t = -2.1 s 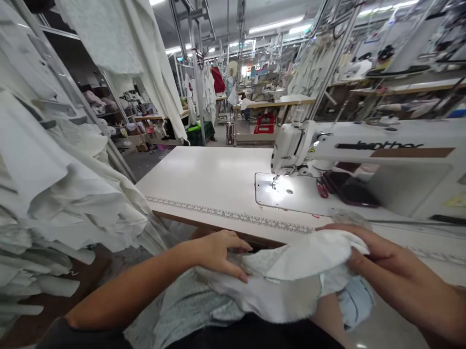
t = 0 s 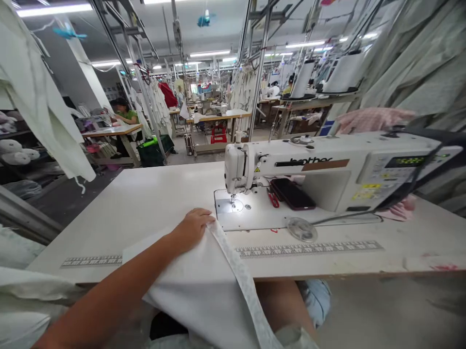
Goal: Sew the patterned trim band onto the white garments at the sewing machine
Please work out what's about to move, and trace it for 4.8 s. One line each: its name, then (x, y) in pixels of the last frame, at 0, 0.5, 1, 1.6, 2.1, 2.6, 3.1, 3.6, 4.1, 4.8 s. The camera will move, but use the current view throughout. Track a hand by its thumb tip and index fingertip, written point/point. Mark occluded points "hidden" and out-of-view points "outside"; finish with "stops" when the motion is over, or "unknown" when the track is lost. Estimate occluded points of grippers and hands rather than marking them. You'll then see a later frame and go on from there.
white garment with patterned trim: (208, 289) (206, 265) (203, 264) (202, 261) (207, 264) (215, 269) (220, 269) (221, 265) (222, 262) (226, 259)
left hand: (201, 222)/(214, 220) (218, 223)/(211, 225) (224, 234)/(224, 234) (221, 225)/(220, 228) (227, 213)/(225, 218) (224, 220)/(227, 224) (231, 214)/(234, 218) (228, 213)/(230, 218) (229, 214)/(231, 219) (230, 211)/(235, 215)

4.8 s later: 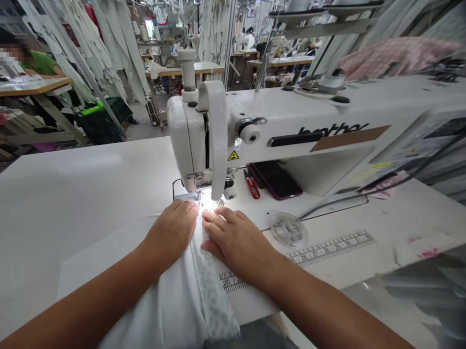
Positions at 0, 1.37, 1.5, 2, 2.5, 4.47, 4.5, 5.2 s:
white garment with patterned trim: (182, 305) (189, 318) outside outside outside outside outside (178, 322)
left hand: (191, 216)/(199, 218) (175, 318)/(184, 276) (192, 338)/(195, 281) outside/(142, 345) outside (200, 234)/(200, 228) (199, 234)/(199, 228) (188, 206)/(193, 199)
right hand: (203, 245)/(202, 225) (247, 347)/(232, 319) (228, 346)/(224, 333) unknown

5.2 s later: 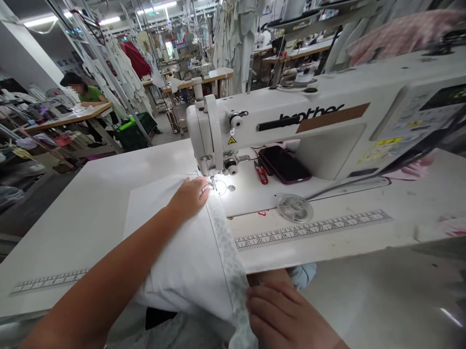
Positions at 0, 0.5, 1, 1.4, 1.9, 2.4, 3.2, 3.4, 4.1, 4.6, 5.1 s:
white garment with patterned trim: (200, 267) (199, 260) (195, 277) (196, 273) (180, 234) (180, 227) (190, 229) (190, 227) (175, 219) (178, 238) (174, 245)
left hand: (207, 191)/(210, 186) (214, 211)/(211, 192) (217, 227)/(220, 212) (222, 230)/(221, 214) (224, 242)/(228, 229) (221, 254)/(226, 235) (208, 199)/(211, 189) (206, 197)/(207, 192) (215, 224)/(210, 228) (210, 276)/(206, 278) (202, 305)/(207, 296)
right hand: (257, 319)/(247, 320) (244, 286)/(237, 289) (238, 305)/(229, 300) (250, 291)/(241, 291) (250, 280)/(231, 274) (246, 276)/(233, 266) (220, 214)/(227, 215) (223, 217)/(223, 214) (207, 298)/(213, 311) (213, 259)/(208, 271) (216, 248)/(198, 251)

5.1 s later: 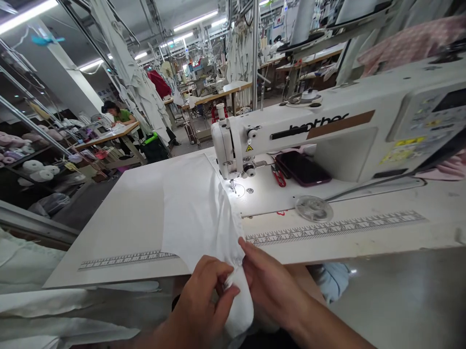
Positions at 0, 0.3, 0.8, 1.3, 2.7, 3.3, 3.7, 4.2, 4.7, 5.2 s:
white garment with patterned trim: (204, 233) (201, 236) (199, 236) (200, 225) (203, 209) (215, 205) (208, 214) (206, 228) (203, 220) (209, 238)
left hand: (229, 285)/(233, 276) (228, 284)/(224, 272) (219, 264)/(229, 264) (222, 260)/(230, 261) (260, 225)/(263, 229) (276, 253)/(272, 252) (271, 253)/(255, 218) (201, 216)/(205, 206) (240, 215)/(237, 205) (235, 217)/(234, 206)
right hand: (240, 233)/(225, 237) (231, 246)/(224, 247) (223, 249)/(218, 256) (227, 244)/(221, 257) (267, 231)/(267, 227) (295, 259)/(281, 249) (283, 256)/(266, 252) (250, 276)/(241, 270) (265, 271)/(257, 270) (267, 272)/(261, 270)

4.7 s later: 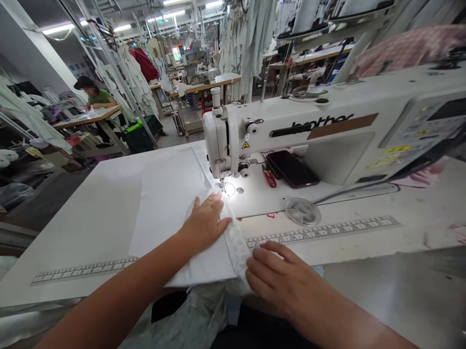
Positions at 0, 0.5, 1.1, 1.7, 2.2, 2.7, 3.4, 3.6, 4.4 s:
white garment with patterned trim: (189, 223) (194, 243) (187, 213) (188, 210) (188, 214) (188, 212) (190, 211) (192, 217) (193, 208)
left hand: (229, 217)/(226, 206) (224, 219)/(223, 207) (227, 215)/(228, 214) (228, 232)/(235, 234) (219, 199)/(226, 200) (215, 194)/(222, 192) (215, 191)/(223, 189) (217, 195)/(224, 192) (225, 206)/(226, 204)
right hand: (255, 281)/(246, 280) (256, 280)/(249, 278) (250, 255)/(241, 249) (249, 238)/(235, 234) (235, 204)/(233, 209) (239, 208)/(227, 204) (233, 212)/(222, 205) (242, 216)/(229, 210) (253, 204)/(241, 199)

